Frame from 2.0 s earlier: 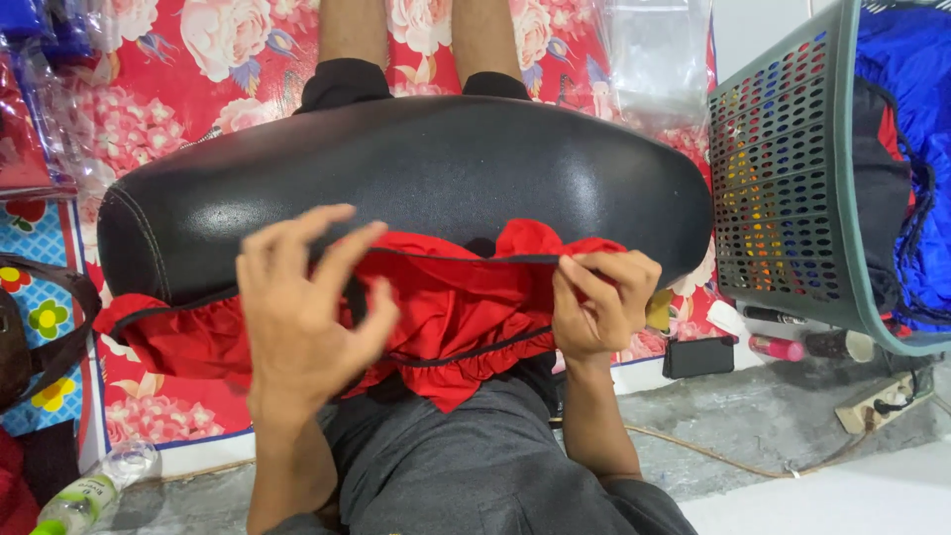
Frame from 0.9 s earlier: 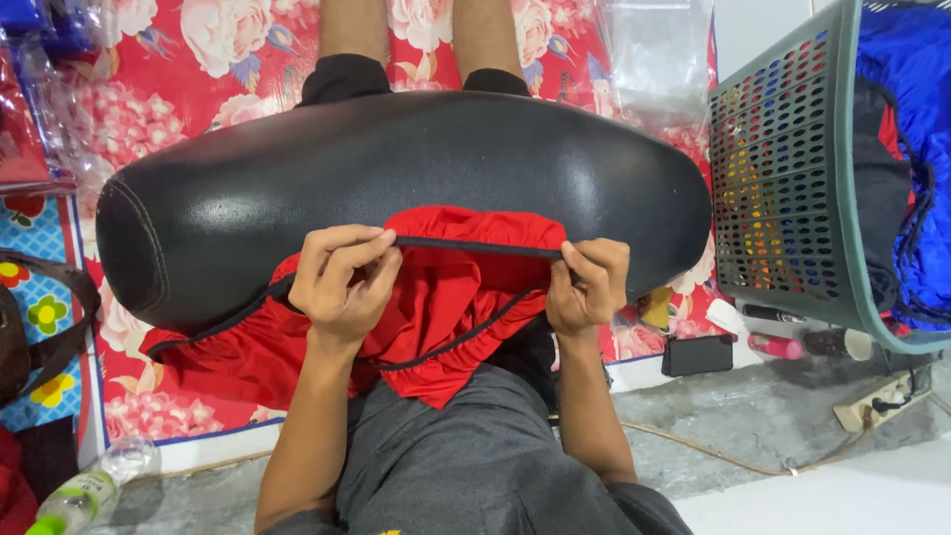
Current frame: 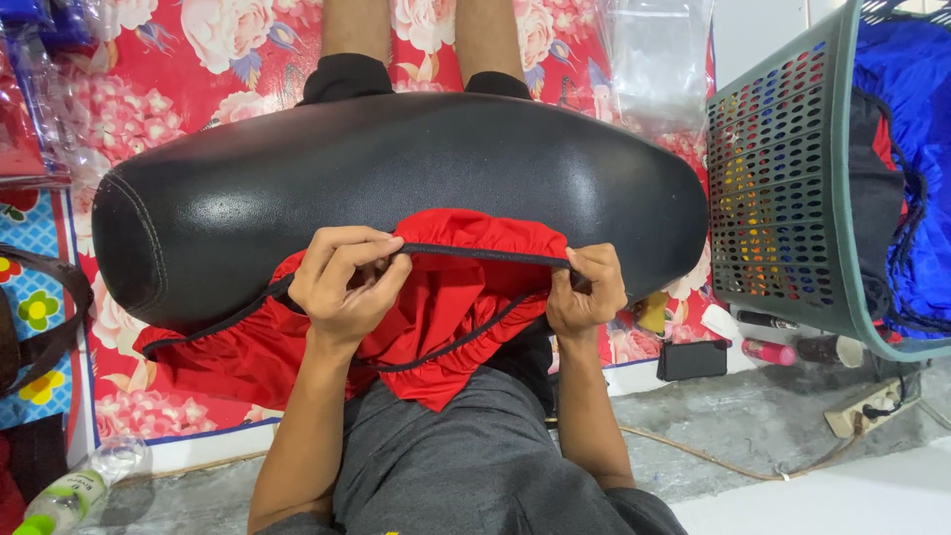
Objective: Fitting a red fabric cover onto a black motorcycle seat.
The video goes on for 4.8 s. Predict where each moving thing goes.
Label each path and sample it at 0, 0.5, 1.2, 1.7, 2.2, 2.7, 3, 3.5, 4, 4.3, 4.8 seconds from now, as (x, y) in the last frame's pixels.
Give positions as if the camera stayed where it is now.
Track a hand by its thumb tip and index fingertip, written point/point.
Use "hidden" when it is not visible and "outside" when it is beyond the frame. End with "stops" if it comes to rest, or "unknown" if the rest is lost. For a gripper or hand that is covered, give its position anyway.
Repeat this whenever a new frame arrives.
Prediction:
red fabric seat cover with black trim: (423, 309) (422, 307) (425, 316) (424, 318) (427, 311) (419, 302) (541, 254) (447, 311) (476, 300) (487, 291) (488, 302)
left hand: (388, 232)/(398, 239) (413, 231)/(432, 234) (410, 222)/(393, 262) (435, 257)/(429, 252) (373, 240)/(401, 234) (185, 292)/(183, 294) (349, 303)/(343, 307) (321, 271)/(308, 241) (448, 224)/(465, 232) (407, 259)/(417, 270) (339, 237)/(352, 238)
right hand: (561, 248)/(567, 252) (554, 244)/(560, 232) (567, 232)/(570, 273) (559, 238)/(558, 253) (553, 246)/(552, 257) (686, 245)/(693, 255) (869, 160)/(886, 167) (569, 250)/(579, 244) (636, 251)/(647, 281) (722, 236)/(719, 264) (631, 237)/(621, 252)

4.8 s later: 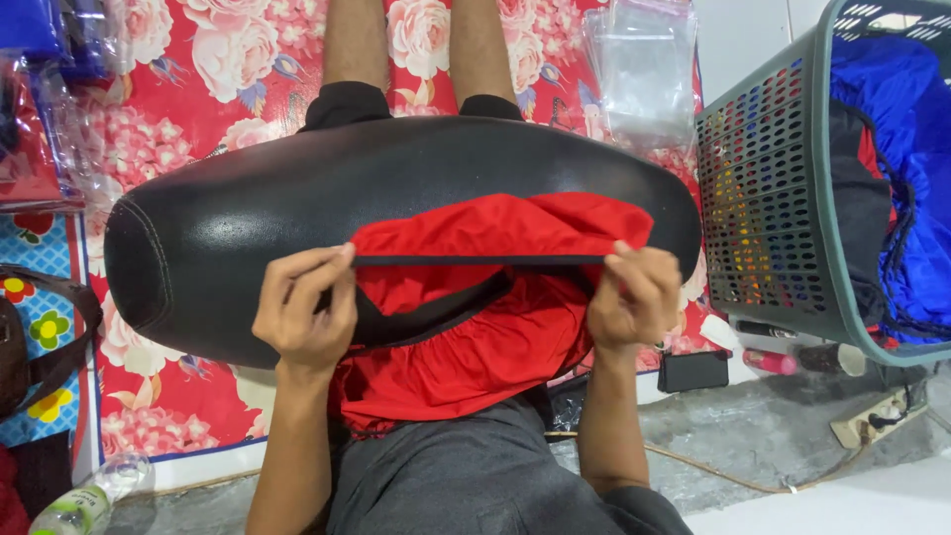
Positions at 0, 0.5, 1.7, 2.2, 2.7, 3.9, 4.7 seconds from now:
red fabric seat cover with black trim: (483, 309) (473, 306) (448, 322) (448, 318) (451, 284) (467, 283) (472, 254)
left hand: (338, 248)/(351, 249) (341, 237)/(355, 233) (335, 238)/(340, 274) (357, 253)/(358, 274) (263, 251)/(298, 252) (370, 229)/(385, 235) (306, 227)/(313, 231)
right hand: (621, 243)/(612, 258) (580, 233)/(579, 245) (562, 226)/(554, 243) (563, 232)/(554, 251) (568, 256)/(570, 262) (553, 257)/(555, 273) (575, 231)/(572, 224)

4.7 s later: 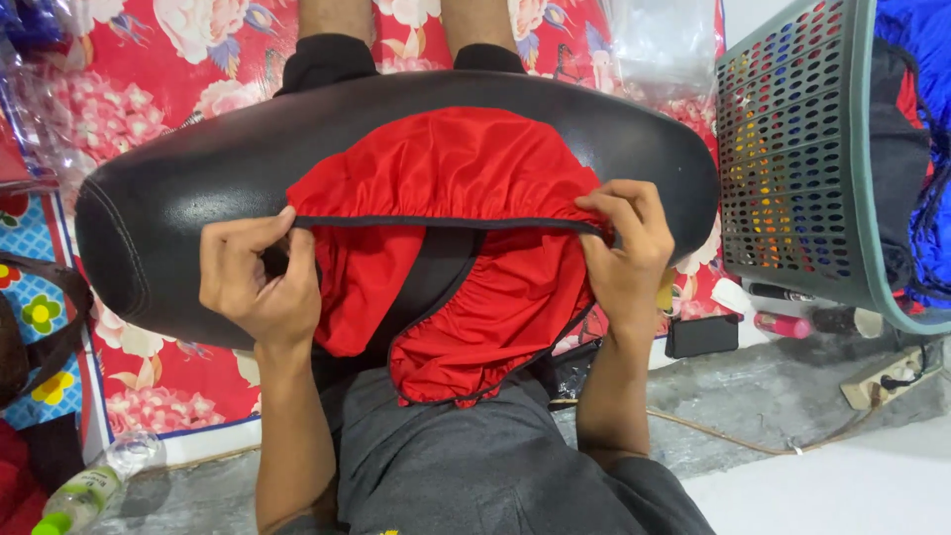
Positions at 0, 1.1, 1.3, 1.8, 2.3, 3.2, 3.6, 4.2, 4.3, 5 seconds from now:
red fabric seat cover with black trim: (468, 238) (441, 238) (440, 237) (442, 236) (442, 236) (446, 246) (448, 249) (449, 241) (450, 241) (455, 247)
left hand: (289, 212)/(295, 217) (263, 260)/(271, 274) (263, 261)/(264, 277) (259, 261)/(259, 280) (260, 258)/(262, 277) (322, 228)/(331, 222) (293, 217)/(301, 262) (293, 199)/(298, 252) (294, 199)/(301, 250) (313, 223)/(320, 218)
right hand: (581, 209)/(576, 202) (587, 259)/(591, 271) (584, 262)/(588, 272) (580, 258)/(589, 272) (580, 256)/(587, 270) (551, 233)/(556, 220) (585, 207)/(585, 240) (572, 188)/(572, 224) (572, 189)/(573, 227) (574, 250)/(574, 241)

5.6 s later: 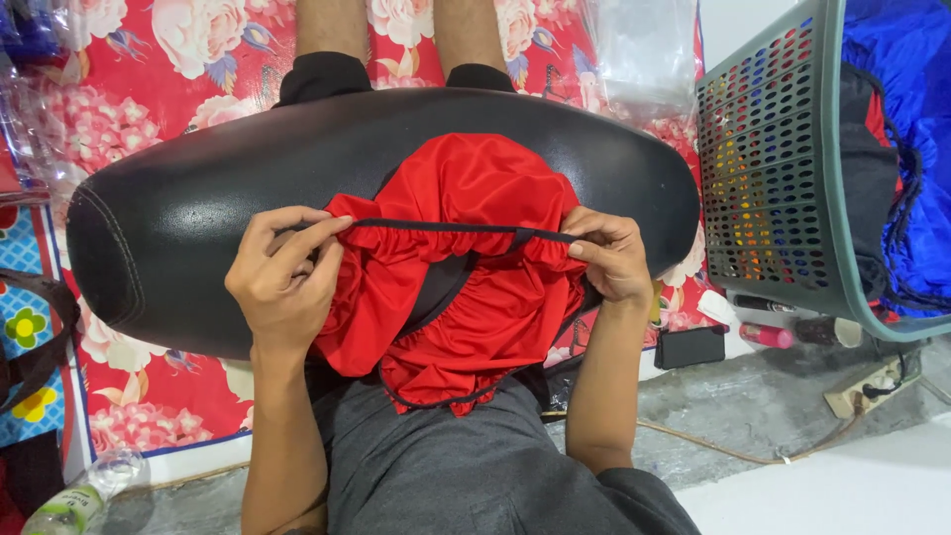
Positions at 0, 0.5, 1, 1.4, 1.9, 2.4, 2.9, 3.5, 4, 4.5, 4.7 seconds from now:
red fabric seat cover with black trim: (453, 256) (435, 245) (428, 244) (420, 233) (408, 219) (401, 213) (404, 212) (411, 213) (404, 216) stops
left hand: (320, 228)/(349, 218) (252, 268)/(241, 276) (324, 287)/(332, 240) (456, 256)/(463, 260) (268, 258)/(278, 275) (319, 249)/(328, 262) (311, 239)/(306, 251) (309, 261)/(302, 272) (314, 259)/(309, 261) (332, 232)/(340, 272) (329, 206)/(328, 256)
right hand: (565, 248)/(569, 237) (577, 244)/(586, 239) (584, 265)/(598, 274) (591, 257)/(589, 306) (682, 246)/(664, 265) (604, 259)/(617, 232) (536, 226)/(530, 227) (591, 258)/(598, 258) (593, 254)/(599, 256) (580, 240)/(576, 262) (600, 208)/(589, 234)

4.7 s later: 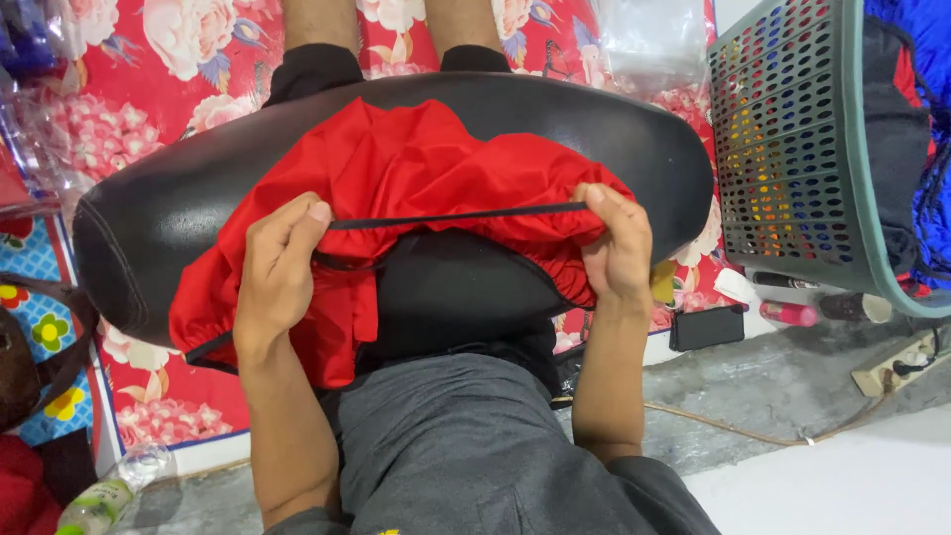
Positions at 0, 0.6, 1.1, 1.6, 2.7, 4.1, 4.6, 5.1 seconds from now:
red fabric seat cover with black trim: (386, 208) (388, 205) (388, 200) (396, 214) (382, 216) (371, 225) stops
left hand: (315, 207)/(317, 258) (312, 207)/(313, 261) (357, 252)/(357, 242) (366, 295)/(337, 231) (286, 255)/(280, 266) (304, 261)/(313, 255) (294, 229)/(298, 277) (307, 231)/(307, 270)
right hand: (593, 193)/(584, 221) (593, 187)/(588, 216) (555, 252)/(552, 250) (589, 249)/(608, 264) (594, 247)/(593, 268) (562, 238)/(572, 236) (586, 223)/(590, 255) (582, 223)/(586, 255)

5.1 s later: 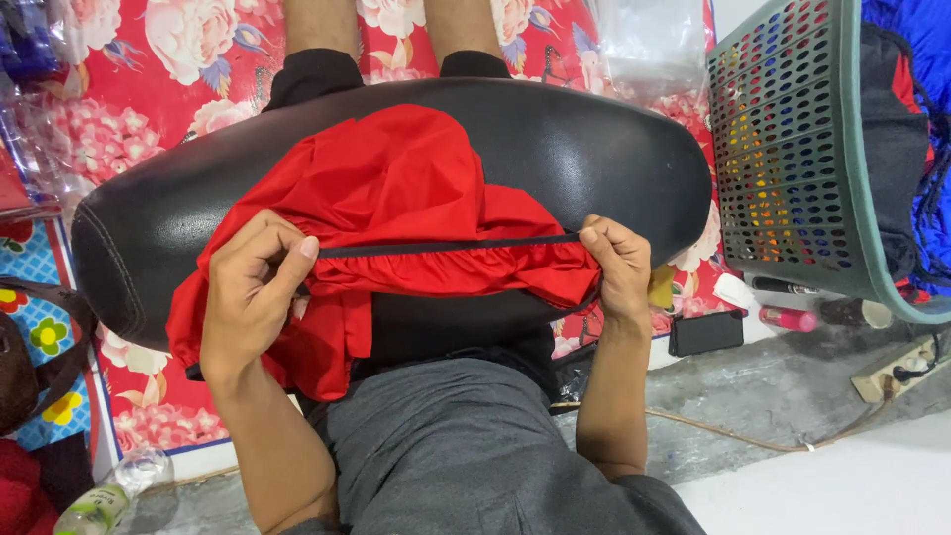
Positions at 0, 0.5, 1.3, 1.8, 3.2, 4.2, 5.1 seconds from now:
red fabric seat cover with black trim: (379, 226) (381, 225) (384, 237) (472, 260) (472, 264) (472, 261) (468, 255)
left hand: (307, 234)/(308, 272) (305, 291)/(299, 283) (451, 289)/(448, 289) (274, 275)/(270, 289) (313, 252)/(336, 275) (296, 268)/(315, 277) (379, 250)/(401, 252)
right hand: (585, 229)/(588, 261) (556, 270)/(562, 252) (567, 284)/(599, 294) (620, 252)/(615, 272) (599, 226)/(583, 241) (577, 253)/(578, 262) (552, 263)/(560, 287)

